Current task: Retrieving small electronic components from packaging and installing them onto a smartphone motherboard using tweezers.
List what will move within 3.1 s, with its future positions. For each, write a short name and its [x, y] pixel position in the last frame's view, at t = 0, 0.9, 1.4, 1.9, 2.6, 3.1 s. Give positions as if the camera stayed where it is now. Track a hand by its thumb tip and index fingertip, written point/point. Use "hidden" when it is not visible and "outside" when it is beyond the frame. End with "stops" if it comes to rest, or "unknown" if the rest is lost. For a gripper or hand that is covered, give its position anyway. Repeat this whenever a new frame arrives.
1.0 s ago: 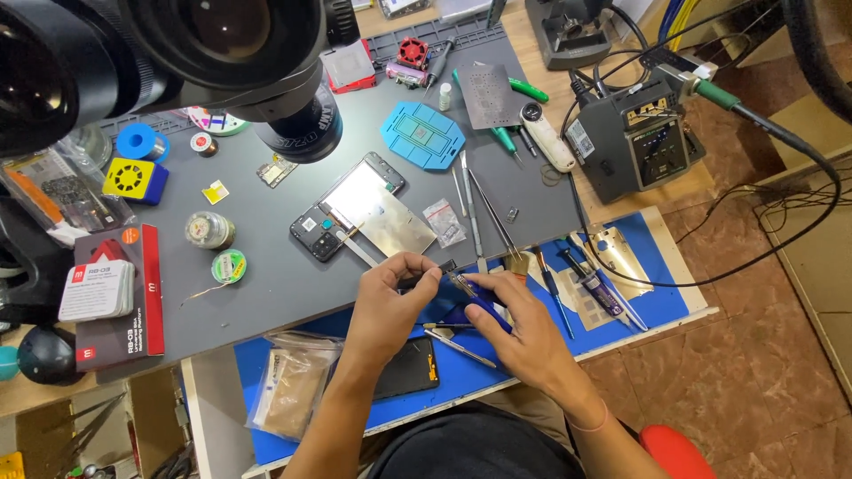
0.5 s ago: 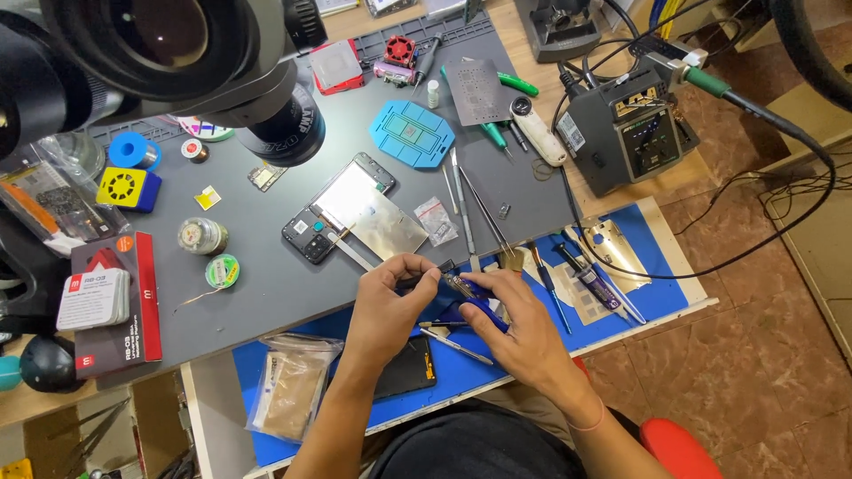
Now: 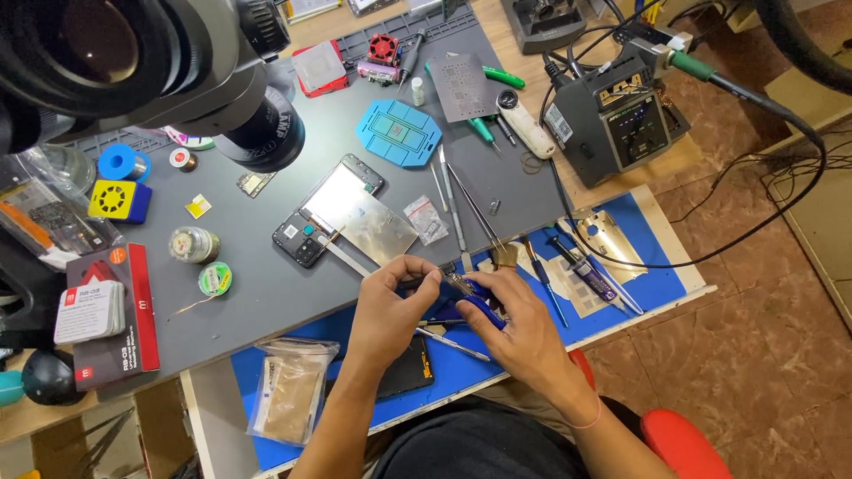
blue-handled flush cutters: [477, 299] [491, 304] [528, 203] [490, 201] stops
small dark circuit board: [443, 271] [450, 276] [424, 263] [427, 271] hidden hidden
left hand: [438, 278]/[441, 273] [455, 277]/[459, 274] [418, 260]/[426, 257] [425, 272]/[424, 245] [274, 262]/[267, 258] [251, 264]/[251, 267]
right hand: [460, 302]/[463, 277] [463, 302]/[472, 301] [508, 212]/[527, 190] [431, 271]/[429, 268] [495, 208]/[491, 200] [495, 208]/[498, 204]

